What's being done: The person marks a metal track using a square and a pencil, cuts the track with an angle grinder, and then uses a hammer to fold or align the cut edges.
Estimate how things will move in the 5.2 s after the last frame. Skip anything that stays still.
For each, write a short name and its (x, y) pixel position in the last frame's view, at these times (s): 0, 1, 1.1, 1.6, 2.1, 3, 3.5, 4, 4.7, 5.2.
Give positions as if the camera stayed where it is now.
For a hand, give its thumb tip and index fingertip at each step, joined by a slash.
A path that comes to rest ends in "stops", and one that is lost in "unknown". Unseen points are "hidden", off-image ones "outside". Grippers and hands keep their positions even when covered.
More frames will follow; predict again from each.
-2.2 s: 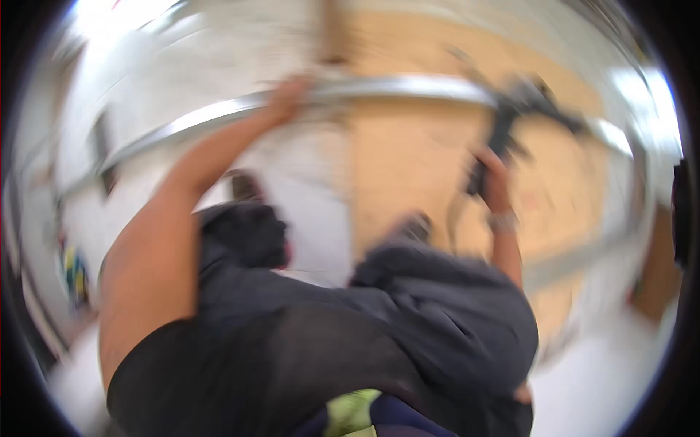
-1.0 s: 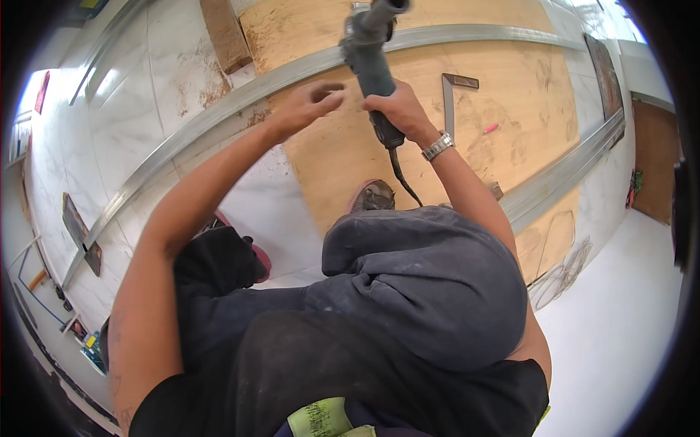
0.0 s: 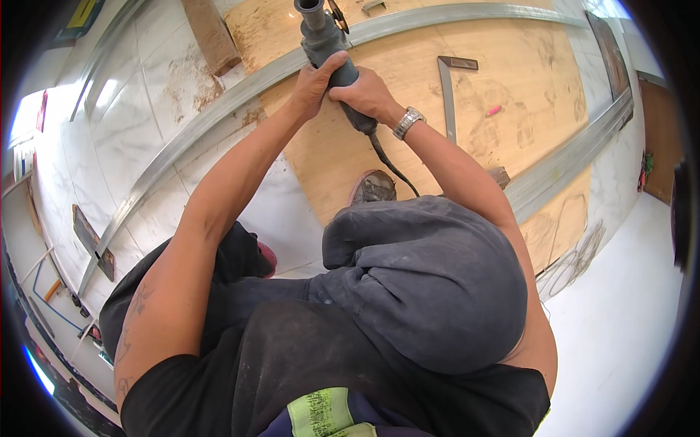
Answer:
left hand: (343, 51)/(342, 52) (347, 49)/(347, 52) (347, 50)/(347, 52) (349, 54)/(349, 56) (352, 58)/(350, 58) (353, 59)/(349, 60) (356, 63)/(353, 64) (349, 57)/(347, 59) (353, 62)/(352, 66) (346, 51)/(344, 56)
right hand: (332, 93)/(341, 89) (334, 92)/(342, 92) (334, 92)/(343, 93) (337, 95)/(344, 95) (340, 99)/(348, 97) (338, 99)/(346, 98) (340, 102)/(347, 101) (337, 99)/(345, 94) (341, 105)/(349, 101) (335, 92)/(343, 91)

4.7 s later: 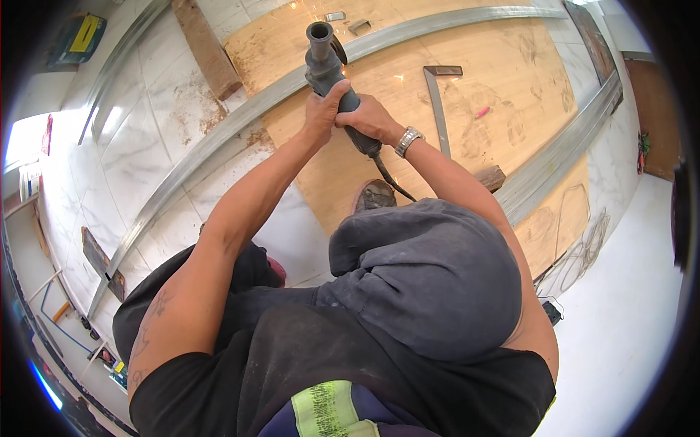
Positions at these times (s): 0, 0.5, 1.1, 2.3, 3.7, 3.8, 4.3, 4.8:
gray corded angle grinder: (335, 86) (328, 76) (330, 78) (422, 75) (395, 71) (394, 71) (387, 69) (381, 65)
left hand: (345, 79)/(344, 83) (338, 70)/(337, 75) (335, 71)/(340, 78) (198, 175)/(192, 151) (187, 169)/(182, 159) (187, 169)/(182, 159) (191, 176)/(191, 168) (328, 97)/(326, 116)
right hand: (338, 120)/(345, 117) (331, 109)/(339, 107) (335, 113)/(340, 112) (411, 103)/(413, 110) (389, 104)/(393, 100) (389, 104)/(393, 99) (385, 102)/(390, 97) (376, 90)/(374, 91)

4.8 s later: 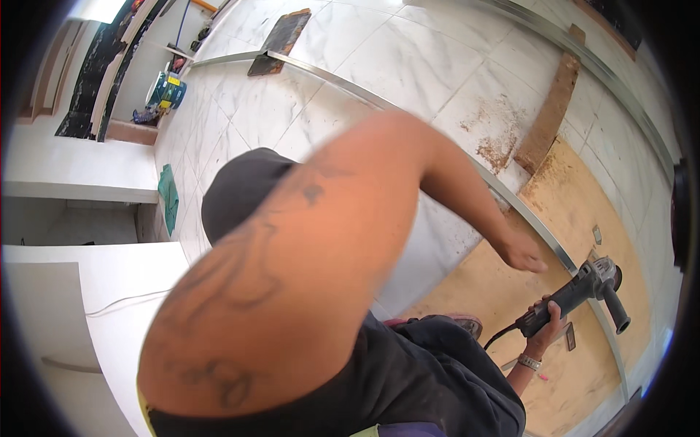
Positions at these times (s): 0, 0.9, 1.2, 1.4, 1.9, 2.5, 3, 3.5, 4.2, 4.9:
gray corded angle grinder: (571, 295) (553, 267) (549, 265) (550, 266) (550, 264) (550, 266) (551, 267) (551, 270) stops
left hand: (543, 267)/(523, 264) (566, 252)/(564, 266) (558, 274)/(556, 268) (560, 275)/(558, 266) (559, 275)/(558, 264) (560, 277)/(559, 265) (561, 277)/(559, 266) (562, 276)/(562, 266) (563, 279)/(562, 270) (564, 280)/(561, 272)
right hand: (552, 299)/(549, 294) (532, 282)/(550, 268) (527, 282)/(532, 280) (528, 279)/(531, 279) (525, 279)/(528, 279) (526, 279)/(529, 279) (528, 280)/(529, 279) (529, 281)/(528, 281) (530, 285)/(527, 286) (532, 288)/(529, 288)

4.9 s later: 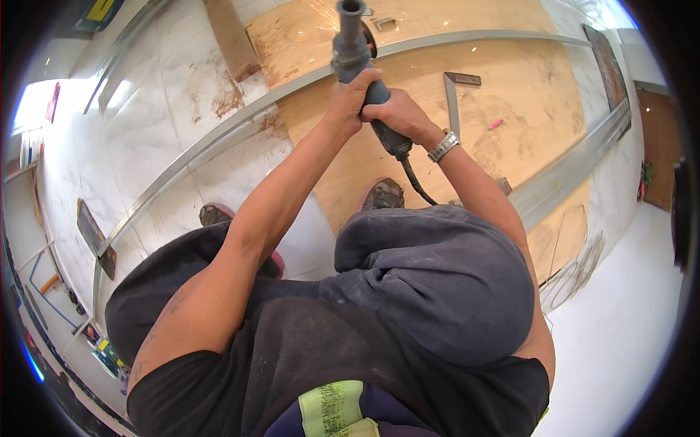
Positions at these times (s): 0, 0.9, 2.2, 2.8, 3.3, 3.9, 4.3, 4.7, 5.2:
gray corded angle grinder: (364, 78) (431, 66) (416, 62) (404, 82) (365, 93) (366, 90) (368, 92) stops
long silver metal track: (256, 106) (267, 100) (276, 145) (280, 120) (275, 124) stops
left hand: (378, 69)/(373, 69) (282, 109)/(262, 99) (290, 154)/(281, 126) (285, 134)/(270, 107) (382, 92)/(377, 91) (382, 91)/(376, 90) (383, 89)/(378, 89) (385, 88)/(381, 90) (388, 92)/(383, 93)
right hand: (364, 111)/(368, 113) (418, 88)/(421, 88) (411, 87)/(413, 91) (401, 109)/(404, 103) (369, 123)/(375, 117) (368, 123)/(373, 117) (367, 122)/(373, 118) (371, 121)/(376, 120) (372, 124)/(378, 122)

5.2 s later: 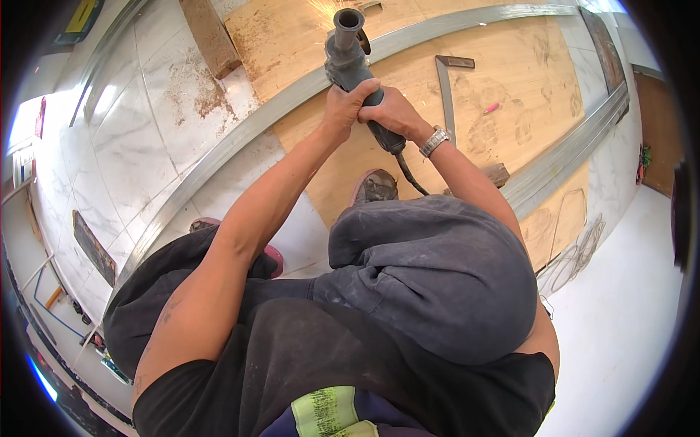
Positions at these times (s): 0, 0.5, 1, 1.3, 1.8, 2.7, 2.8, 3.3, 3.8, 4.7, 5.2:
left hand: (376, 79)/(371, 80) (378, 83)/(373, 83) (379, 84)/(372, 85) (378, 84)/(372, 85) (379, 87)/(372, 86) (384, 93)/(380, 92) (356, 76)/(373, 76) (317, 74)/(351, 76) (331, 75)/(360, 77) (359, 84)/(366, 85) (365, 91)/(371, 92)
right hand: (361, 113)/(367, 111) (364, 116)/(369, 112) (364, 117)/(369, 113) (363, 119)/(369, 117) (364, 120)/(369, 116) (370, 125)/(376, 121) (368, 121)/(374, 117) (349, 116)/(352, 109) (358, 116)/(359, 106) (361, 117)/(365, 110) (364, 124)/(368, 115)

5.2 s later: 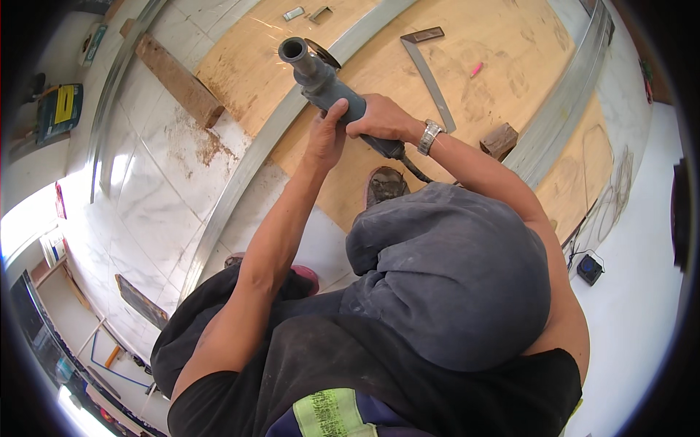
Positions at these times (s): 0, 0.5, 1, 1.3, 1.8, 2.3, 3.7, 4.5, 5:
gray corded angle grinder: (338, 99) (341, 101) (357, 98) (383, 52) (377, 60) (325, 82) (321, 85) (381, 36) (524, 49)
long silver metal track: (253, 160) (253, 160) (253, 160) (252, 161) (245, 151) (242, 152) (241, 154) (250, 141) (249, 143)
left hand: (342, 97)/(349, 96) (348, 102)/(353, 97) (338, 136)/(326, 116) (252, 193)/(228, 175) (227, 197)/(226, 178) (224, 196)/(222, 179) (224, 195)/(223, 180) stops
right hand: (351, 129)/(355, 118) (354, 133)/(360, 124) (370, 131)/(372, 117) (384, 80)/(390, 76) (378, 85)/(386, 86) (336, 111)/(353, 110) (334, 115)/(351, 112) (382, 72)/(394, 71) (506, 54)/(530, 63)

